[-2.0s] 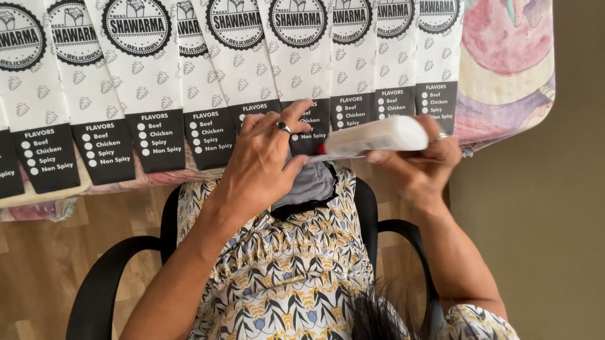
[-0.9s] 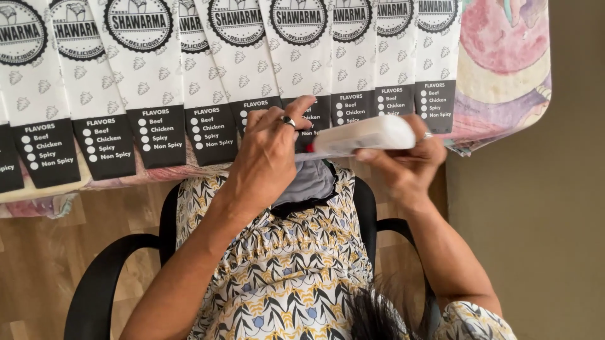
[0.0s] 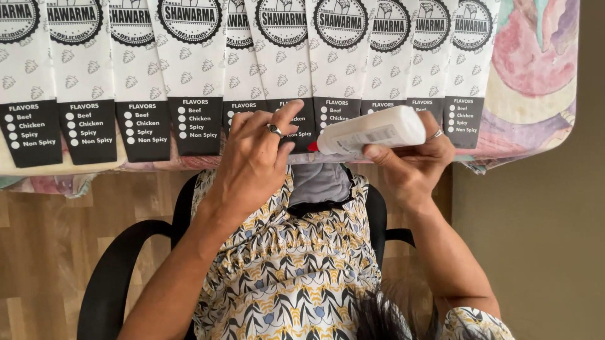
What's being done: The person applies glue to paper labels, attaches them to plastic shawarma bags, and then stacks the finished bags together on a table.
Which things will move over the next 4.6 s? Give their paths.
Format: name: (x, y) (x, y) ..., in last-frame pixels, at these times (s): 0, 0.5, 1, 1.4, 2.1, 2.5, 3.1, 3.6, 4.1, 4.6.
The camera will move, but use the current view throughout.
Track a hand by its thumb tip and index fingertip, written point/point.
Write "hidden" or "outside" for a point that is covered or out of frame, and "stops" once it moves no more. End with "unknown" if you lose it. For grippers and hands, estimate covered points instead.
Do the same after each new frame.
white glue bottle with red tip: (371, 132) (332, 138) (334, 137) (356, 141) (329, 142) (377, 131) (269, 132) (271, 132) (303, 136) (314, 135)
left hand: (291, 145)/(296, 100) (288, 165)/(289, 103) (294, 164)/(287, 104) (291, 152)/(286, 103) (278, 152)/(291, 104) (256, 130)/(259, 100) (240, 167)/(231, 105) (244, 167)/(229, 105) (241, 151)/(234, 100) (225, 143)/(236, 107)
right hand: (369, 153)/(391, 137) (331, 155)/(348, 148) (332, 154)/(349, 146) (352, 160)/(367, 153) (326, 160)/(351, 148) (381, 148)/(407, 144) (267, 151)/(288, 141) (268, 151)/(287, 133) (309, 152)/(327, 133) (314, 147)/(330, 127)

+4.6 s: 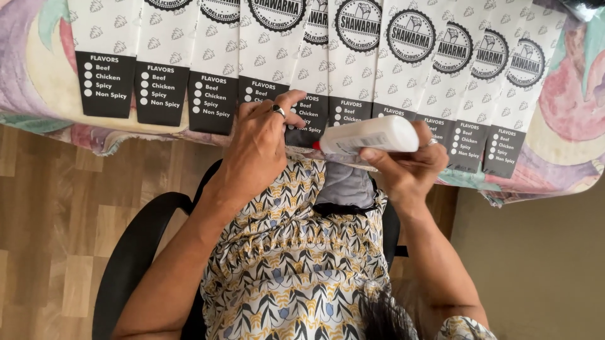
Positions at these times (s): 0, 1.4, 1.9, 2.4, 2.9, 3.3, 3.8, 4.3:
white glue bottle with red tip: (367, 138) (315, 120) (312, 118) (290, 115) (285, 117) (343, 112) (239, 115) (245, 113)
left hand: (279, 130)/(302, 97) (241, 151)/(245, 88) (247, 143)/(246, 87) (235, 128)/(243, 86) (232, 128)/(250, 87) (220, 111)/(224, 80) (199, 146)/(189, 88) (196, 150)/(183, 82)
right hand: (365, 150)/(384, 133) (315, 136)/(334, 116) (309, 137)/(329, 118) (286, 131)/(303, 109) (281, 133)/(300, 113) (339, 128)/(363, 109) (239, 132)/(250, 108) (249, 134)/(258, 108)

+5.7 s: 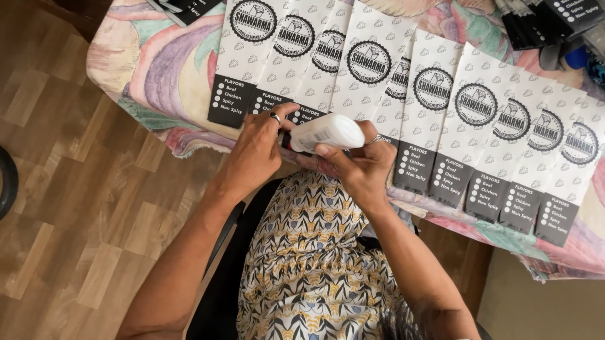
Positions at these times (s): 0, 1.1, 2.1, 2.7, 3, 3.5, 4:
white glue bottle with red tip: (325, 133) (344, 145) (278, 116) (273, 112) (303, 117) (300, 124) (290, 114)
left hand: (274, 140)/(300, 105) (277, 141)/(301, 107) (246, 152)/(249, 97) (246, 150)/(244, 95) (253, 140)/(247, 94) (241, 132)/(249, 96) (237, 129)/(250, 95)
right hand: (323, 150)/(338, 131) (338, 156)/(357, 138) (276, 129)/(288, 110) (268, 127)/(281, 104) (298, 133)/(312, 112) (292, 139)/(304, 118) (286, 129)/(299, 105)

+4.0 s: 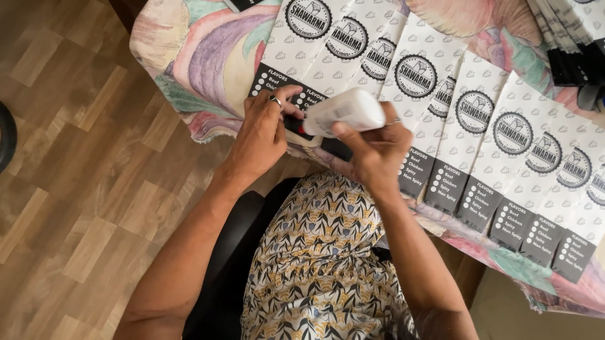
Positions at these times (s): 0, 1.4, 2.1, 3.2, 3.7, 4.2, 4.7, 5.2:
white glue bottle with red tip: (342, 113) (277, 84) (304, 102) (499, 100) (592, 235) outside stops
left hand: (279, 120)/(302, 89) (248, 121)/(245, 63) (242, 108)/(245, 66) (275, 79)/(277, 59) (493, 154)/(513, 143) (585, 264)/(590, 244) (554, 266)/(575, 261) (557, 262)/(550, 257)
right hand: (335, 128)/(353, 107) (269, 98)/(282, 84) (298, 115)/(312, 99) (507, 99)/(529, 81) outside outside (590, 276)/(603, 264) (601, 277)/(596, 275)

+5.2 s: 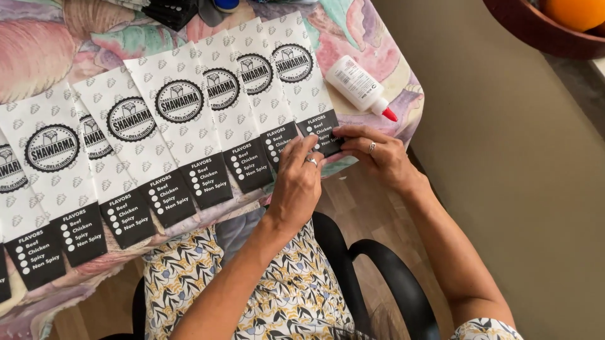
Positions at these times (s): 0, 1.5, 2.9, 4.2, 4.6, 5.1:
left hand: (326, 159)/(322, 159) (286, 182)/(284, 170) (287, 167)/(278, 162) (250, 191)/(247, 192) (248, 188)/(245, 193) (247, 188)/(235, 187)
right hand: (342, 147)/(340, 148) (319, 152)/(311, 149) (296, 155)/(295, 151) (259, 185)/(257, 182) (262, 178)/(265, 181) (256, 179)/(258, 171)

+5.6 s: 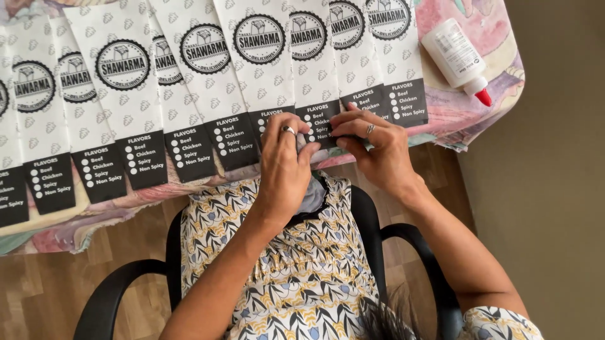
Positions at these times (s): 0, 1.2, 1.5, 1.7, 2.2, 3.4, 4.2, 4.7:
left hand: (319, 146)/(307, 137) (277, 152)/(272, 158) (277, 153)/(266, 154) (275, 155)/(265, 149) (274, 151)/(274, 145) (233, 161)/(227, 167) (232, 153)/(221, 146) (193, 178)/(185, 165)
right hand: (333, 137)/(331, 135) (299, 143)/(300, 148) (297, 144)/(298, 139) (296, 143)/(298, 142) (296, 141)/(291, 138) (252, 152)/(261, 156) (256, 151)/(247, 147) (200, 175)/(193, 169)

